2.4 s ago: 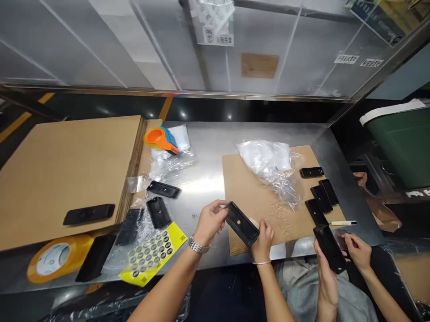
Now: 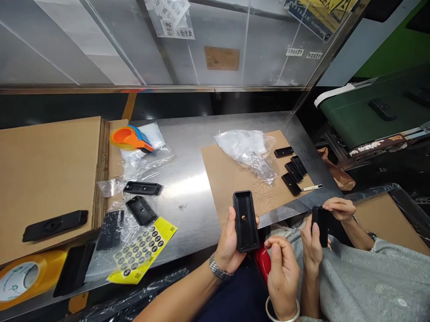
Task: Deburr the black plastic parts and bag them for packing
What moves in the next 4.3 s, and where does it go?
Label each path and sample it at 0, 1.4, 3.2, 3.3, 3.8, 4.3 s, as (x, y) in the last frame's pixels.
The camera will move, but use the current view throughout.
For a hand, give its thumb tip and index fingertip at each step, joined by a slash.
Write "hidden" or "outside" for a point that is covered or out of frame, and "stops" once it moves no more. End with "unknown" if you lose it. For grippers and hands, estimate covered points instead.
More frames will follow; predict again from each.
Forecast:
black plastic shell: (245, 220) (246, 223) (207, 207) stops
black plastic shell: (291, 184) (291, 184) (291, 184) (290, 184) (271, 187) (277, 194)
left hand: (233, 206)/(255, 210) (241, 207)/(254, 212) (210, 202)/(202, 199) (209, 200)/(197, 194) (272, 176)/(277, 179) (276, 180)/(285, 182)
right hand: (275, 246)/(267, 243) (260, 220)/(256, 211) (292, 191)/(295, 187) (297, 188)/(299, 185) (277, 193)/(287, 183) (280, 201)/(294, 192)

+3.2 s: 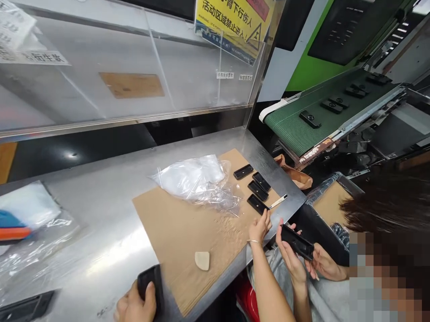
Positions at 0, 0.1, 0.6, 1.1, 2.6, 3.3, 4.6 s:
black plastic shell: (257, 205) (257, 205) (234, 223) (241, 231) (238, 252) (246, 244) (246, 235)
left hand: (152, 282)/(140, 278) (150, 280)/(130, 277) (228, 218)/(237, 215) (232, 225)/(245, 219) (225, 245)/(246, 246) (235, 234)/(252, 232) (238, 225)/(252, 224)
right hand: (258, 218)/(261, 211) (263, 212)/(265, 206) (239, 237)/(248, 220) (242, 252)/(256, 233) (233, 289)/(256, 263) (253, 278)/(264, 260) (307, 252)/(287, 237)

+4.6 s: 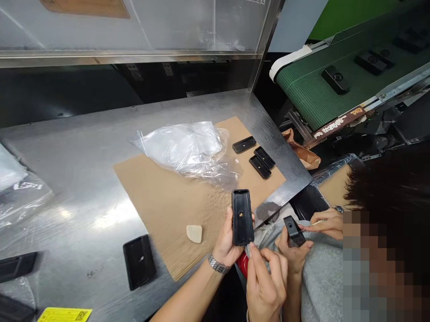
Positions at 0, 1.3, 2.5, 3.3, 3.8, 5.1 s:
black plastic shell: (242, 216) (238, 222) (225, 222) (218, 227) (208, 225) (252, 201)
left hand: (233, 206)/(250, 207) (232, 208)/(248, 216) (218, 212)/(236, 214) (210, 216)/(233, 222) (202, 213)/(220, 216) (247, 195)/(247, 196)
right hand: (310, 239)/(288, 221) (245, 243)/(247, 241) (236, 249)/(242, 239) (219, 255)/(234, 240) (219, 259)/(231, 242) unknown

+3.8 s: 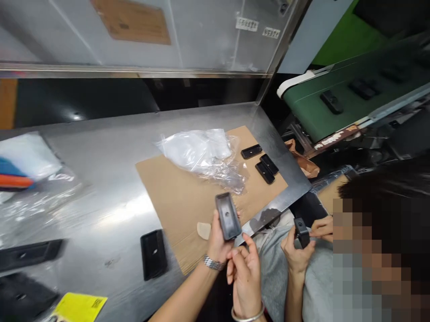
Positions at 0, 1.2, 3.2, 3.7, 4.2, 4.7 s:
black plastic shell: (228, 216) (258, 202) stops
black plastic shell: (265, 173) (265, 173) (262, 174) (247, 239) (247, 280) (247, 280)
left hand: (219, 209)/(234, 212) (253, 198)/(253, 199) (260, 165)/(256, 164) (244, 222)/(249, 210) (234, 257)/(246, 243) (237, 255)/(240, 242)

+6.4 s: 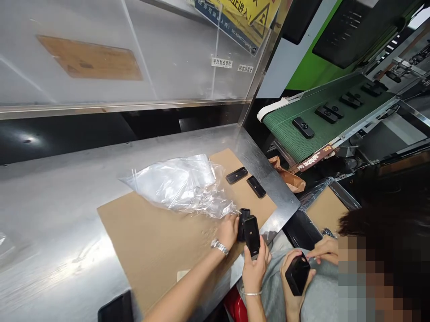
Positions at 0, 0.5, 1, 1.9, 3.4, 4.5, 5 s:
black plastic shell: (252, 235) (242, 259) (232, 266) (226, 260) (230, 236) stops
black plastic shell: (303, 127) (303, 127) (303, 127) (303, 127) (303, 127) (303, 134) (270, 167)
beige sponge pad: (183, 276) hidden hidden hidden (199, 264) hidden hidden
left hand: (238, 218)/(240, 213) (229, 251)/(238, 241) (217, 258)/(223, 250) (212, 249)/(218, 245) (199, 274)/(205, 252) (302, 132)/(314, 127) (282, 154)/(279, 164)
right hand: (248, 246)/(260, 236) (240, 274)/(253, 254) (233, 285)/(244, 259) (224, 281)/(236, 256) (238, 224)/(240, 216) unknown

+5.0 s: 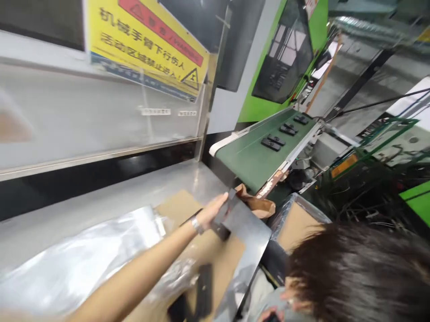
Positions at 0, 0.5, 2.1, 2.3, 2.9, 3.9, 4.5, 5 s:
black plastic shell: (225, 207) outside hidden hidden hidden hidden hidden hidden
left hand: (229, 194)/(231, 202) outside unknown

